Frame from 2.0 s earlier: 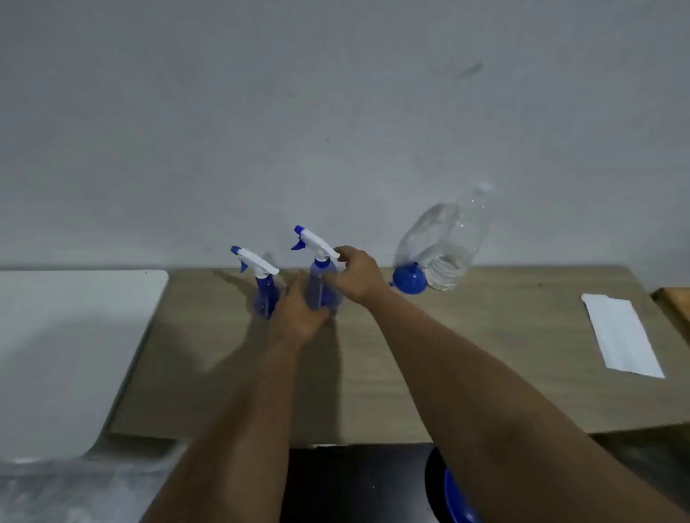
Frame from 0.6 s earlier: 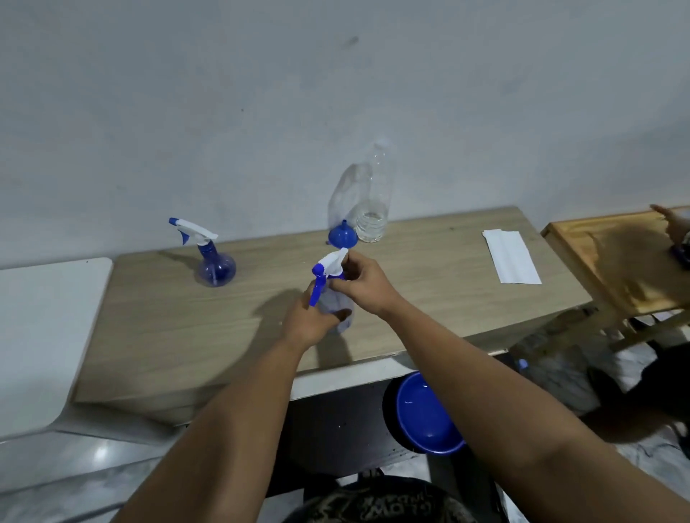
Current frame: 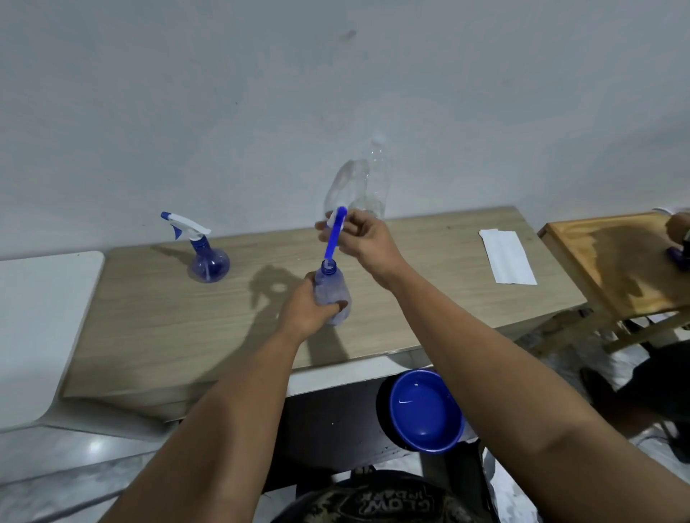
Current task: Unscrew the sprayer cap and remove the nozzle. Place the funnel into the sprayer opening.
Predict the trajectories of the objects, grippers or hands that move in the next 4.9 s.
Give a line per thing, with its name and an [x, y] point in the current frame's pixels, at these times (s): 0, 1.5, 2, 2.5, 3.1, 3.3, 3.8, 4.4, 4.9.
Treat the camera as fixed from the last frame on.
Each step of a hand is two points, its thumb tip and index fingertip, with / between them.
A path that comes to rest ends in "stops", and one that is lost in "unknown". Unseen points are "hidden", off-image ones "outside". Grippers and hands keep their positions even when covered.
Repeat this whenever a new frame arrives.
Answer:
tapered translucent blue spray bottle: [332, 293] [321, 299] [300, 277] [306, 265] [305, 263] [305, 265] [307, 278] [312, 282] [303, 293]
white spray nozzle with bright blue trigger: [337, 222] [338, 287] stops
blue plastic funnel: [338, 232] [338, 232] [338, 232] [321, 232] [325, 249] [327, 254] [338, 251] [308, 237] [299, 250]
left hand: [348, 305]/[327, 283] [337, 313]/[316, 286] [315, 294]/[295, 271] [322, 283]/[305, 261] [322, 280]/[308, 257] [321, 283]/[307, 258] [319, 299]/[309, 272] [326, 300]/[313, 275] [316, 305]/[306, 283]
right hand: [331, 236]/[329, 223] [377, 308]/[381, 299] [356, 263]/[357, 254] [328, 226]/[330, 209] [332, 230]/[331, 222] [339, 248]/[335, 242] [336, 253]/[337, 236] [308, 260]/[318, 227] [302, 272]/[305, 229]

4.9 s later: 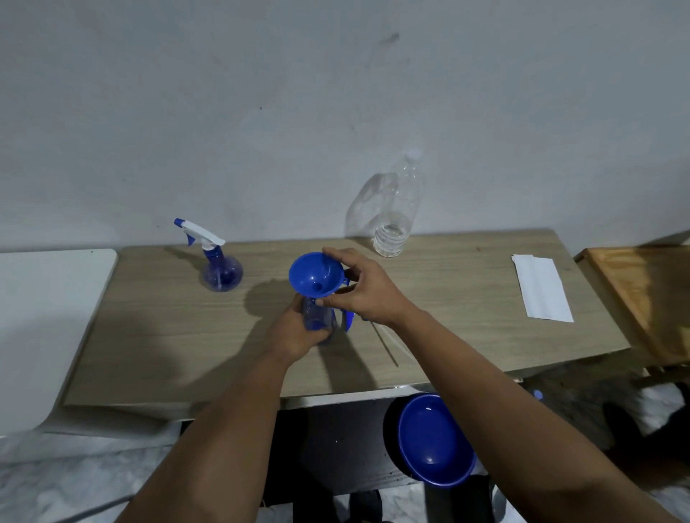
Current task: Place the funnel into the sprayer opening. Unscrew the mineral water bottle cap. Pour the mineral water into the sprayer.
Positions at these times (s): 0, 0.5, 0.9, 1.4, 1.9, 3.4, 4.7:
blue plastic funnel: [317, 275] [337, 281] [337, 281] [337, 281] [337, 281] [337, 281] [330, 280]
clear plastic water bottle: [399, 206] [399, 206] [399, 206] [409, 231] [431, 292] [436, 285] [406, 311]
white bottle cap: [414, 154] [414, 154] [414, 154] [440, 184] [463, 234] [463, 325] [467, 342]
left hand: [331, 333]/[321, 306] [341, 328]/[333, 308] [310, 310]/[309, 285] [402, 229]/[385, 189] [466, 286]/[440, 255] [464, 294]/[443, 264] [348, 315]/[307, 258]
right hand: [319, 301]/[325, 251] [351, 267]/[362, 233] [403, 167]/[428, 152] [430, 188]/[440, 189] [448, 243]/[465, 239] [459, 332]/[458, 324] [377, 295]/[376, 257]

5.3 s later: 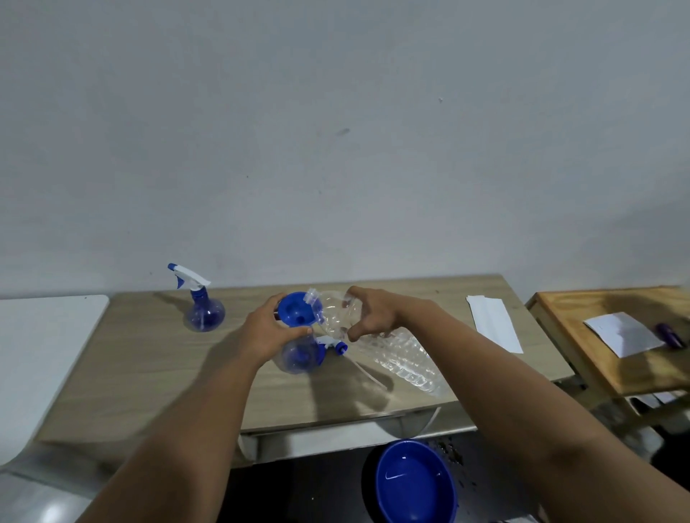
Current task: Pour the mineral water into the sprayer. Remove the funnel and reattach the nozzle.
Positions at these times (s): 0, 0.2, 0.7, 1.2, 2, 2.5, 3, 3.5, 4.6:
white spray nozzle with bright blue trigger: [330, 344] [330, 344] [330, 344] [330, 344] [330, 344] [330, 344] [330, 344] [331, 338] [355, 330]
clear plastic water bottle: [379, 341] [379, 340] [381, 338] [381, 335] [381, 284] stops
left hand: [313, 333]/[293, 298] [313, 332]/[292, 297] [312, 334]/[292, 297] [312, 334]/[294, 299] [310, 349]/[296, 317] [313, 351]/[304, 340] [313, 352]/[302, 340] [312, 353]/[303, 344] [321, 358]/[309, 340]
right hand: [352, 338]/[347, 306] [355, 339]/[349, 308] [356, 335]/[350, 300] [355, 338]/[349, 301] [366, 280]/[383, 248] [362, 282]/[389, 258] [376, 318]/[395, 298] [333, 349]/[342, 336] [288, 333]/[295, 304]

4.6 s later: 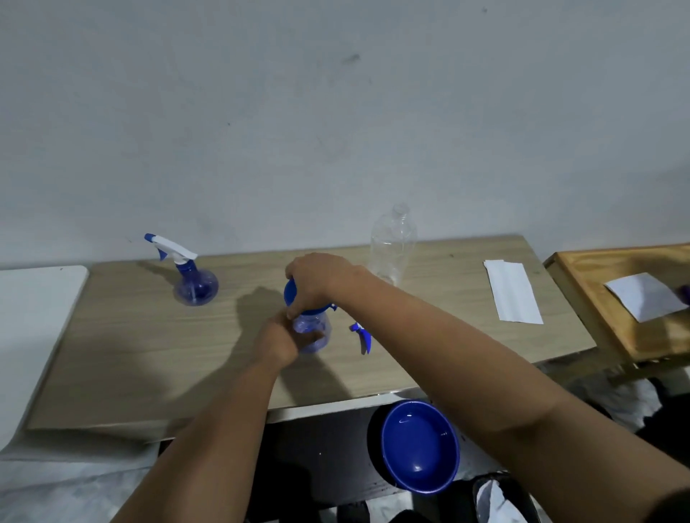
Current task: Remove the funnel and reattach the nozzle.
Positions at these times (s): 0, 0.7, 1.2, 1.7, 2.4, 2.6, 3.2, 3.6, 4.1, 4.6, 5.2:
tapered translucent blue spray bottle: [312, 330] [305, 323] [303, 329] [308, 338] [309, 343] [310, 347] [309, 349] [310, 349] [310, 351] [318, 358] [327, 363]
white spray nozzle with bright blue trigger: [361, 333] [361, 333] [360, 338] [357, 315] [296, 295] [298, 316] [299, 317] [298, 322] [299, 323] [311, 328] [323, 338]
blue plastic funnel: [301, 297] [324, 283] [310, 300] stops
left hand: [326, 340]/[313, 320] [316, 340]/[307, 314] [315, 343]/[305, 313] [315, 353]/[312, 322] [317, 351]/[308, 327] [306, 353]/[304, 334] [301, 355]/[305, 336] [303, 350]/[306, 339] [305, 356]/[307, 346] [315, 364]/[320, 344] [320, 369]/[324, 346]
right hand: [288, 319]/[295, 282] [309, 299]/[335, 289] [355, 315]/[356, 309] [370, 324]/[376, 322] [310, 308]/[304, 295] [313, 328]/[309, 313] [311, 330]/[309, 314] [308, 331]/[309, 320] [301, 335]/[313, 319] [315, 342]/[324, 332] [328, 349]/[335, 339]

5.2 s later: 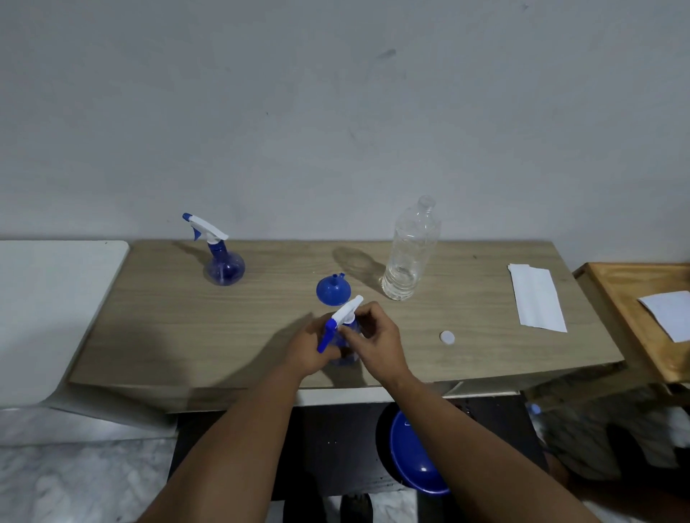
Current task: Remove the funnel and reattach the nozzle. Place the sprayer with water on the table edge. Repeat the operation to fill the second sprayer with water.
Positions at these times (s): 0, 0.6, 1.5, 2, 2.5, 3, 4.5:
tapered translucent blue spray bottle: [344, 346] [339, 358] [351, 426] [346, 422] [297, 314] [275, 260] [274, 256]
white spray nozzle with bright blue trigger: [344, 314] [332, 297] [304, 356] [296, 350] [279, 247] [262, 222] [258, 217]
round blue spray bottle: [225, 266] [225, 266] [225, 266] [225, 266] [225, 266] [225, 266] [308, 324]
white spray nozzle with dull blue trigger: [206, 228] [206, 228] [206, 228] [206, 228] [206, 228] [206, 228] [298, 285]
left hand: [337, 352]/[343, 330] [350, 370]/[338, 340] [255, 366]/[232, 341] [244, 368]/[223, 342] [303, 330]/[288, 308] [282, 265]/[265, 254] [310, 328]/[310, 313]
right hand: [346, 333]/[353, 324] [323, 320]/[313, 295] [295, 367]/[311, 373] [285, 361]/[298, 366] [257, 246]/[262, 258] [258, 243]/[266, 239] [297, 311]/[314, 296]

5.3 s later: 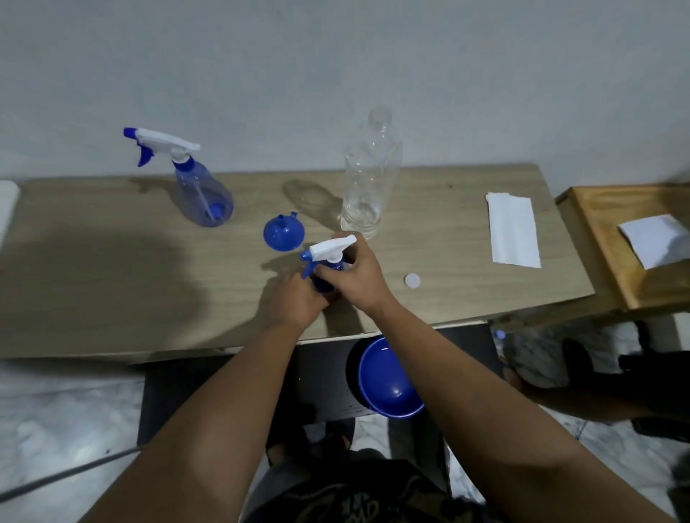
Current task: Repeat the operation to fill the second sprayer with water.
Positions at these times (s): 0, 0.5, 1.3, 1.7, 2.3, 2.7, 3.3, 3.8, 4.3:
round blue spray bottle: [326, 281] [328, 283] [312, 285] [304, 285] [293, 281] [293, 276] [296, 277] [291, 269] [293, 281]
white spray nozzle with dull blue trigger: [329, 250] [329, 253] [355, 265] [340, 270] [329, 272] stops
blue plastic funnel: [284, 232] [284, 232] [284, 232] [284, 232] [276, 237] [281, 192] [290, 237] stops
left hand: [332, 288]/[320, 280] [339, 293]/[322, 281] [324, 305]/[311, 272] [317, 306]/[301, 271] [301, 296]/[286, 257] [300, 293]/[289, 259] [303, 284]/[296, 271] [309, 294]/[285, 249] [315, 279]/[276, 221]
right hand: [323, 273]/[333, 254] [331, 274]/[338, 256] [363, 278]/[366, 271] [360, 281]/[359, 262] [288, 242]/[275, 216] [264, 209]/[277, 167] [283, 266]/[306, 219] [359, 242]/[386, 212] [354, 171]/[395, 155]

